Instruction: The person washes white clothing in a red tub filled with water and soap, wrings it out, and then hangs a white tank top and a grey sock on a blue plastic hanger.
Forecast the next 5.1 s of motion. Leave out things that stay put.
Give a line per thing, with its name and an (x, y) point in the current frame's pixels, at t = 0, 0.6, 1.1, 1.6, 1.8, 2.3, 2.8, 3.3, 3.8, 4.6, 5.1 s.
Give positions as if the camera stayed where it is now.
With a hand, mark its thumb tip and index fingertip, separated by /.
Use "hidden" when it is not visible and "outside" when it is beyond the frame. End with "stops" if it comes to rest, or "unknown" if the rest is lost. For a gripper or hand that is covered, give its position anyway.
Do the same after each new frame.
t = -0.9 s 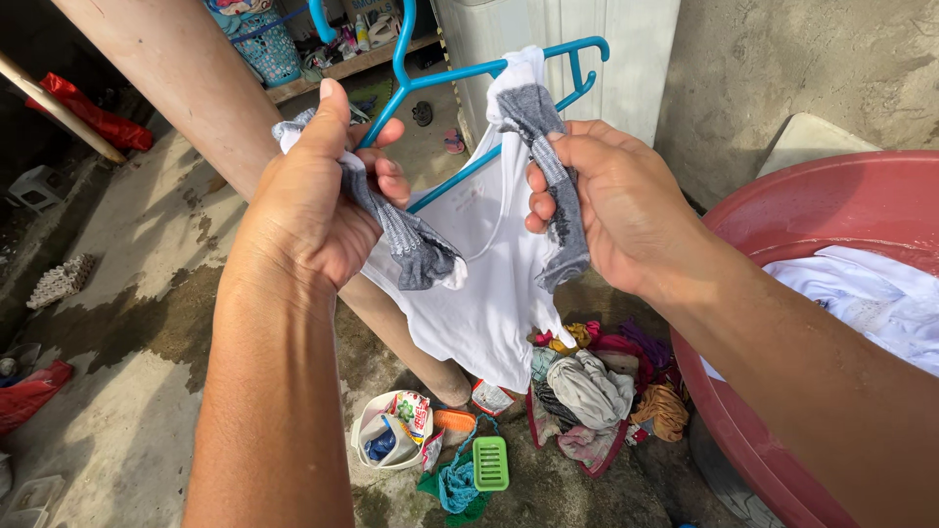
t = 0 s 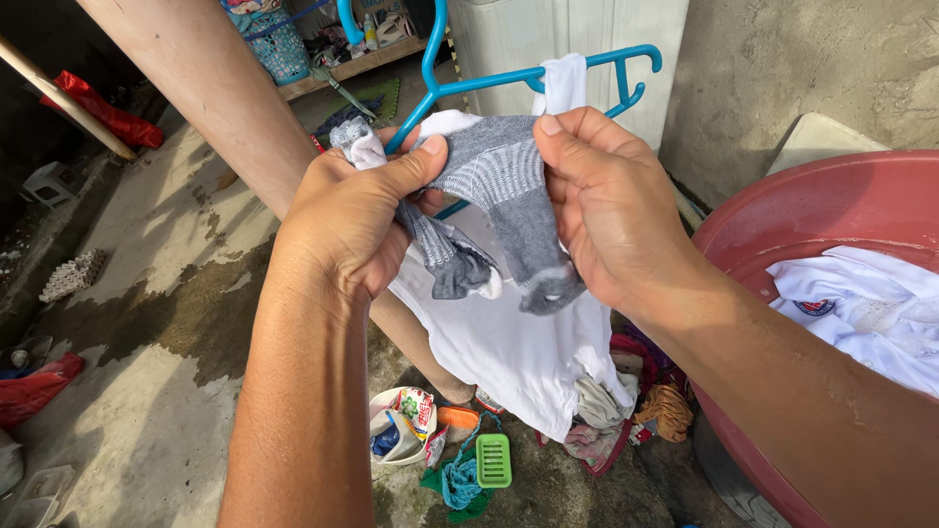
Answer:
blue plastic hanger: (484, 117) (441, 104) (456, 145) (462, 131) (460, 135) (478, 134) (474, 130) (472, 128) (480, 132) (482, 137) (475, 143)
white tank top: (514, 323) (483, 306) (495, 298) (505, 288) (497, 294) (504, 318) (504, 314) (500, 314) (502, 318) (508, 325) (499, 322)
grey and white sock: (428, 238) (418, 237) (411, 255) (404, 259) (407, 259) (413, 262) (404, 258) (420, 246) (421, 252) stops
grey and white sock: (506, 191) (476, 204) (565, 165) (582, 137) (495, 146) (470, 214) (479, 223) (472, 227) (482, 214) (490, 228) (488, 228)
left hand: (439, 143)/(431, 139) (413, 133)/(415, 135) (384, 136)/(389, 153) (389, 124)/(404, 151) (396, 117)/(409, 142) (415, 116)/(427, 145) (405, 109)/(418, 139) (402, 109)/(417, 136) (410, 116)/(427, 142) (415, 112)/(427, 142) (414, 124)/(427, 150)
right hand: (555, 122)/(540, 130) (517, 197)/(488, 201) (575, 155)/(571, 155) (585, 182)/(596, 150) (531, 221)/(519, 190) (480, 241)/(472, 219) (526, 199)/(530, 187) (486, 248)/(507, 221) (488, 240)/(526, 223) (517, 236)/(490, 177) (469, 251)/(484, 185)

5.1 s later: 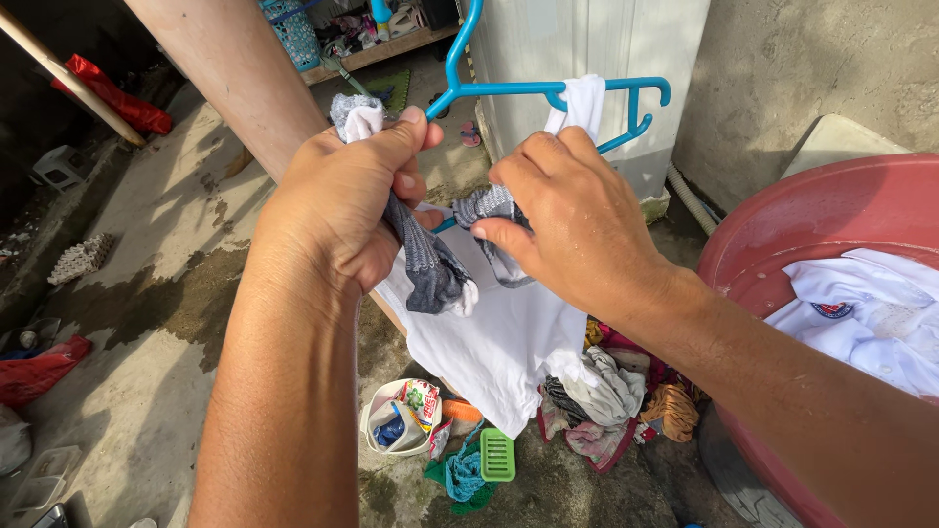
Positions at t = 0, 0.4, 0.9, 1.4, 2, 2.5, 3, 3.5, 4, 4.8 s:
blue plastic hanger: (481, 132) (479, 146) (464, 108) (495, 147) (513, 180) (473, 129) (450, 76) (421, 115) (392, 200) (301, 250)
white tank top: (502, 315) (496, 321) (488, 333) (497, 334) (554, 319) (538, 289) (516, 276) (505, 276) (473, 314) (381, 314)
grey and white sock: (420, 246) (425, 256) (420, 261) (455, 290) (432, 298) (408, 269) (374, 233) (358, 268) (336, 318) (258, 371)
grey and white sock: (493, 220) (486, 237) (430, 197) (481, 245) (481, 286) (453, 254) (419, 214) (406, 258) (386, 312) (310, 357)
left hand: (418, 111)/(432, 139) (427, 123)/(441, 151) (384, 97)/(417, 124) (463, 133)/(476, 174) (485, 161)/(481, 182) (420, 83)/(407, 135) (364, 18)/(360, 58) (354, 62)/(352, 114) (343, 145)/(339, 192) (229, 210)/(228, 264)
right hand: (473, 243)/(489, 176) (482, 204)/(500, 172) (454, 191)/(463, 190) (492, 249)/(470, 221) (591, 162)/(598, 141) (688, 133)/(710, 100) (582, 284)/(567, 287) (614, 190)/(618, 123) (590, 135)/(567, 155) (463, 158)/(454, 168)

